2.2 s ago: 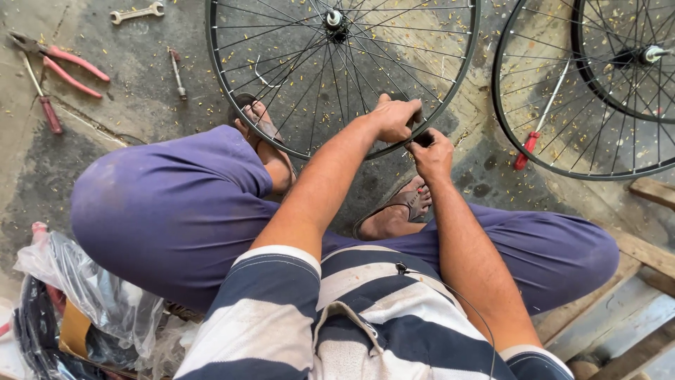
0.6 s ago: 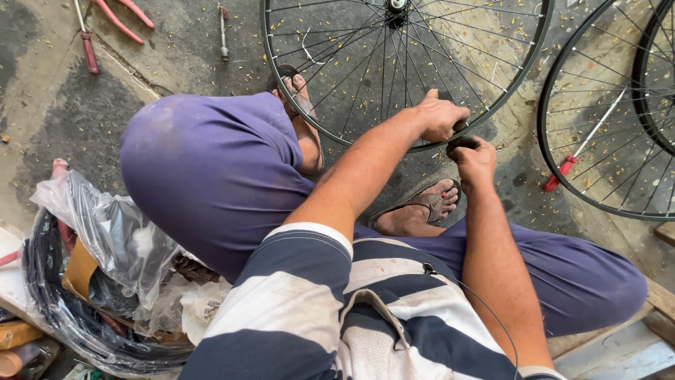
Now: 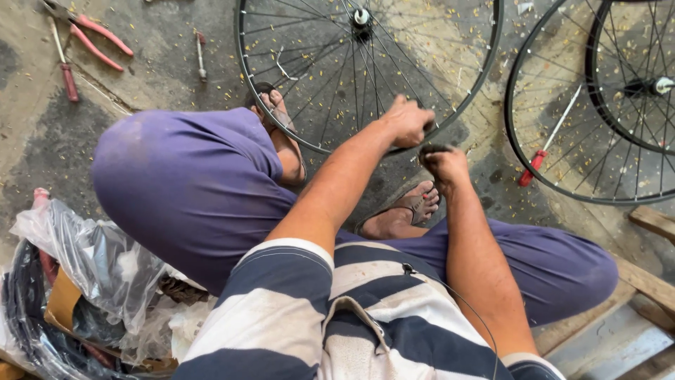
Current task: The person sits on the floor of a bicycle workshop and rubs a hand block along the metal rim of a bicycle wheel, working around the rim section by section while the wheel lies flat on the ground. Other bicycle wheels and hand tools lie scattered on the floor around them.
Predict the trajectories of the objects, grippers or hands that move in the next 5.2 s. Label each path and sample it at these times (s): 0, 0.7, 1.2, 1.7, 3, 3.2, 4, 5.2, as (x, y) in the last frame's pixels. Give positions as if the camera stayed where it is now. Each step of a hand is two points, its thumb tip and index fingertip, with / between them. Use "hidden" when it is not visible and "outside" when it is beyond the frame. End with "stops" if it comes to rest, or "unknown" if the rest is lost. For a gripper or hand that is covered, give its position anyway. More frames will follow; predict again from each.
black bicycle wheel with silver hub: (363, 24) (362, 23) (362, 21) (363, 30) (360, 52) (359, 52) (351, 88) (361, 32)
left hand: (418, 128)/(427, 123) (381, 111)/(369, 97) (382, 137)/(376, 131) (416, 130)/(412, 121) (426, 130)/(422, 123) (425, 131)/(422, 124) (428, 136)/(416, 120) (429, 131)/(428, 128)
right hand: (426, 153)/(427, 146) (415, 141)/(418, 140) (416, 142)/(418, 140) (420, 149)/(421, 144) (429, 143)/(444, 143) (428, 142)/(442, 142) (465, 143)/(466, 138) (423, 147)/(422, 143)

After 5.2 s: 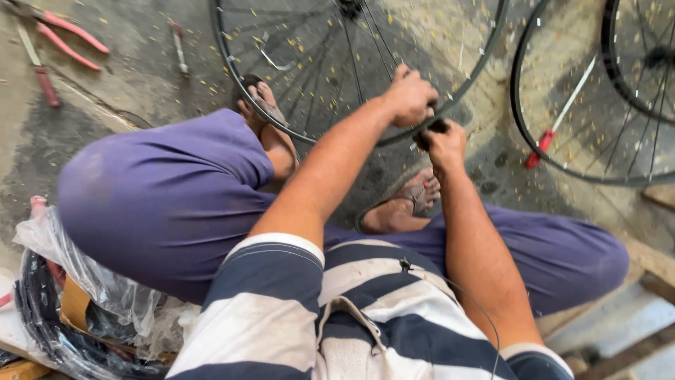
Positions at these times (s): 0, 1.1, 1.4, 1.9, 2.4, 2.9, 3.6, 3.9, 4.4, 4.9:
black bicycle wheel with silver hub: (352, 8) (341, 1) (337, 1) outside outside outside (348, 2) (348, 11) (347, 23) (347, 12)
left hand: (429, 113)/(428, 110) (415, 115)/(413, 110) (416, 112)/(409, 109) (327, 33)/(324, 25) (366, 26)/(364, 19) (362, 95)/(343, 58) (419, 106)/(408, 96) (425, 104)/(414, 94) (427, 103)/(416, 93) (423, 98)/(413, 90)
right hand: (423, 130)/(422, 126) (409, 131)/(410, 129) (407, 131)/(409, 130) (418, 122)/(415, 117) (420, 122)/(418, 118) (417, 119)/(416, 114) (425, 123)/(427, 115) (431, 120)/(440, 116) (431, 119)/(444, 118) (430, 116)/(435, 110)

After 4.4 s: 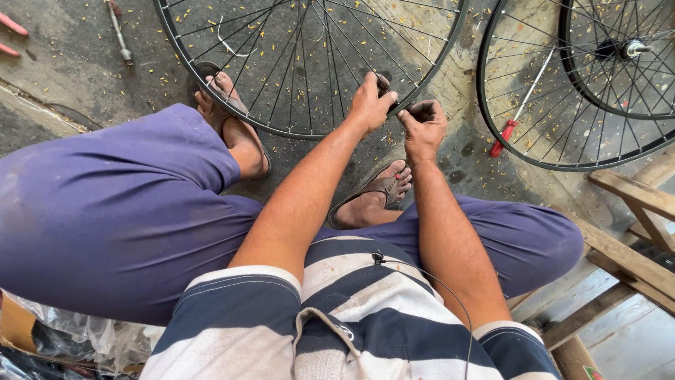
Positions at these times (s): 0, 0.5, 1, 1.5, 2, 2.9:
black bicycle wheel with silver hub: (310, 6) outside outside outside outside outside
left hand: (395, 93)/(385, 82) (392, 88)/(381, 80) (387, 99)/(390, 85) (382, 102)/(391, 94) (381, 105)/(391, 100) (355, 73)/(342, 50)
right hand: (400, 109)/(413, 108) (399, 106)/(403, 100) (390, 113)/(392, 105) (461, 30)/(472, 11) (458, 8)/outside (393, 102)/(394, 99)

